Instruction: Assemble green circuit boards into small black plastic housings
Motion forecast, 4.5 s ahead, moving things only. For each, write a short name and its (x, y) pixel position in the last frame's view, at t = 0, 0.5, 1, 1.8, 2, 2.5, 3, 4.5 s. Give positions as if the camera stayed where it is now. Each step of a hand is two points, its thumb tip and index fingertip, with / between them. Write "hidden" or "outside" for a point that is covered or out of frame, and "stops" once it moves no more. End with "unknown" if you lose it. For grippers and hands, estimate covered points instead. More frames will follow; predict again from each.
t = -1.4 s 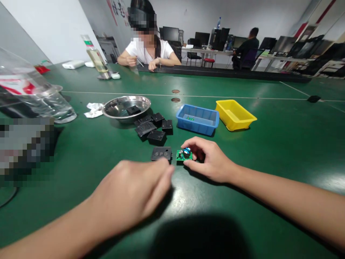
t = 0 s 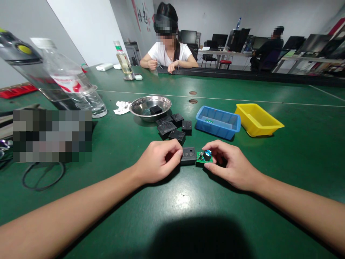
left hand: (181, 152)/(177, 160) (187, 160)/(189, 149) (183, 161)/(186, 150) (182, 162)/(186, 150) (183, 163)/(190, 151) (185, 165)/(188, 154) (188, 169)/(188, 156) (189, 172)/(190, 157)

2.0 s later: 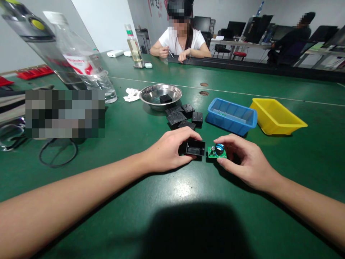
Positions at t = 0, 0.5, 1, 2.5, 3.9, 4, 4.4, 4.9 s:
small black plastic housing: (195, 148) (195, 150) (196, 150) (195, 152) (198, 156) stops
green circuit board with blue component: (217, 151) (215, 152) (216, 152) (216, 151) (218, 152) (218, 152) (214, 157) (215, 159)
left hand: (193, 154)/(201, 143) (195, 157)/(199, 146) (198, 160)/(198, 147) (199, 164)/(200, 149) (201, 169)/(203, 154) stops
right hand: (218, 159)/(213, 145) (217, 160)/(213, 146) (217, 160)/(216, 149) (217, 160)/(217, 149) (218, 162)/(218, 146) (217, 163)/(218, 147) (213, 166)/(211, 154) (215, 169)/(212, 155)

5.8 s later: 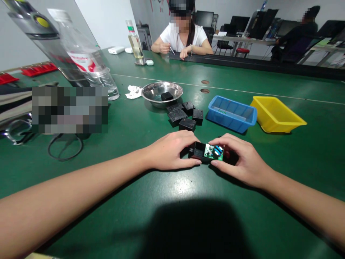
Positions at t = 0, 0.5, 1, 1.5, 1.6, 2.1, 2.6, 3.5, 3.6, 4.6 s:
small black plastic housing: (198, 151) (199, 151) (200, 152) (200, 153) (200, 153) (201, 153) (197, 149) (197, 153) (198, 154) (197, 159)
green circuit board with blue component: (214, 152) (214, 153) (217, 153) (217, 156) (217, 156) (221, 156) (215, 154) (221, 151) (219, 152) (215, 155)
left hand: (200, 164)/(201, 150) (201, 164)/(201, 151) (200, 164)/(201, 151) (201, 165)/(198, 153) (201, 165)/(197, 154) (201, 164)/(195, 154) (198, 160)/(191, 152) (198, 165)/(190, 154) (198, 165)/(192, 154) (203, 171)/(201, 156)
right hand: (212, 162)/(209, 147) (213, 161)/(211, 150) (214, 162)/(213, 153) (214, 166)/(213, 155) (214, 166)/(214, 156) (216, 167)/(215, 156) (212, 164)/(211, 154) (215, 162)/(218, 155) (214, 163)/(214, 154) (211, 166)/(208, 154)

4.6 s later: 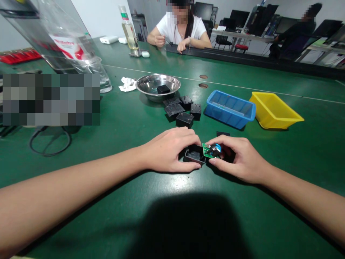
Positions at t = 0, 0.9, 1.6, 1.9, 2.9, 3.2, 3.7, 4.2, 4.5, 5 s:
green circuit board with blue component: (212, 150) (215, 150) (212, 152) (213, 156) (214, 153) (213, 152) (212, 155) (215, 156) (220, 155) (215, 154)
left hand: (201, 167)/(198, 152) (199, 171)/(198, 155) (198, 168)/(198, 153) (194, 170)/(198, 156) (198, 173)/(201, 154) (199, 172)/(201, 155) (197, 172)/(198, 157) (200, 174)/(199, 156) (202, 176)/(195, 158) (199, 177)/(196, 143)
right hand: (209, 161)/(205, 149) (211, 162)/(207, 149) (209, 164)/(204, 150) (210, 168)/(207, 154) (210, 165)/(206, 150) (208, 165)/(205, 150) (210, 167)/(208, 154) (212, 167)/(211, 157) (216, 165)/(217, 157) (212, 166)/(212, 155)

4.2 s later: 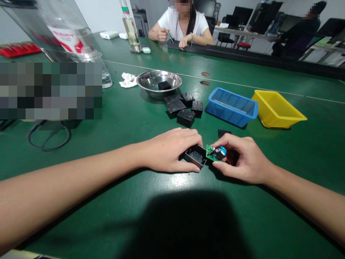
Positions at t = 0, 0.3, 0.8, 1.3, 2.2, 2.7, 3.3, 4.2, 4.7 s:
left hand: (201, 172)/(200, 154) (202, 173)/(196, 155) (200, 174)/(197, 140) (198, 174)/(201, 148) (199, 183)/(193, 142) (201, 177)/(182, 146) (199, 167)/(195, 147) (196, 162)/(200, 148) (198, 170)/(208, 140)

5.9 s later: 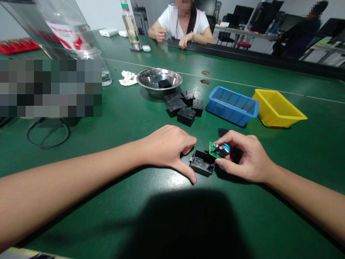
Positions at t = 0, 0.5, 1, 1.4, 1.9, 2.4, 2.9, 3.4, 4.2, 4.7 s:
small black plastic housing: (203, 163) (200, 161) (200, 160) (198, 159) (201, 151) (200, 154) (198, 154) (201, 162) (200, 159) (199, 158)
green circuit board with blue component: (219, 150) (220, 153) (219, 153) (226, 149) (221, 148) (218, 146) (223, 145) (221, 149) (220, 154) (224, 149)
left hand: (197, 186)/(182, 154) (200, 174)/(192, 158) (201, 173)/(187, 157) (199, 173)/(186, 157) (200, 175)/(187, 148) (201, 170)/(200, 148) (202, 173)/(190, 150) (200, 185)/(185, 152) (202, 176)/(190, 156) (199, 179)/(184, 154)
right hand: (215, 161)/(217, 151) (218, 162)/(217, 153) (218, 162)/(217, 154) (221, 159)/(224, 151) (217, 159)/(220, 150) (216, 156)/(215, 148) (219, 155)/(222, 148) (216, 160)/(219, 151) (219, 164)/(219, 154) (221, 159)/(224, 151)

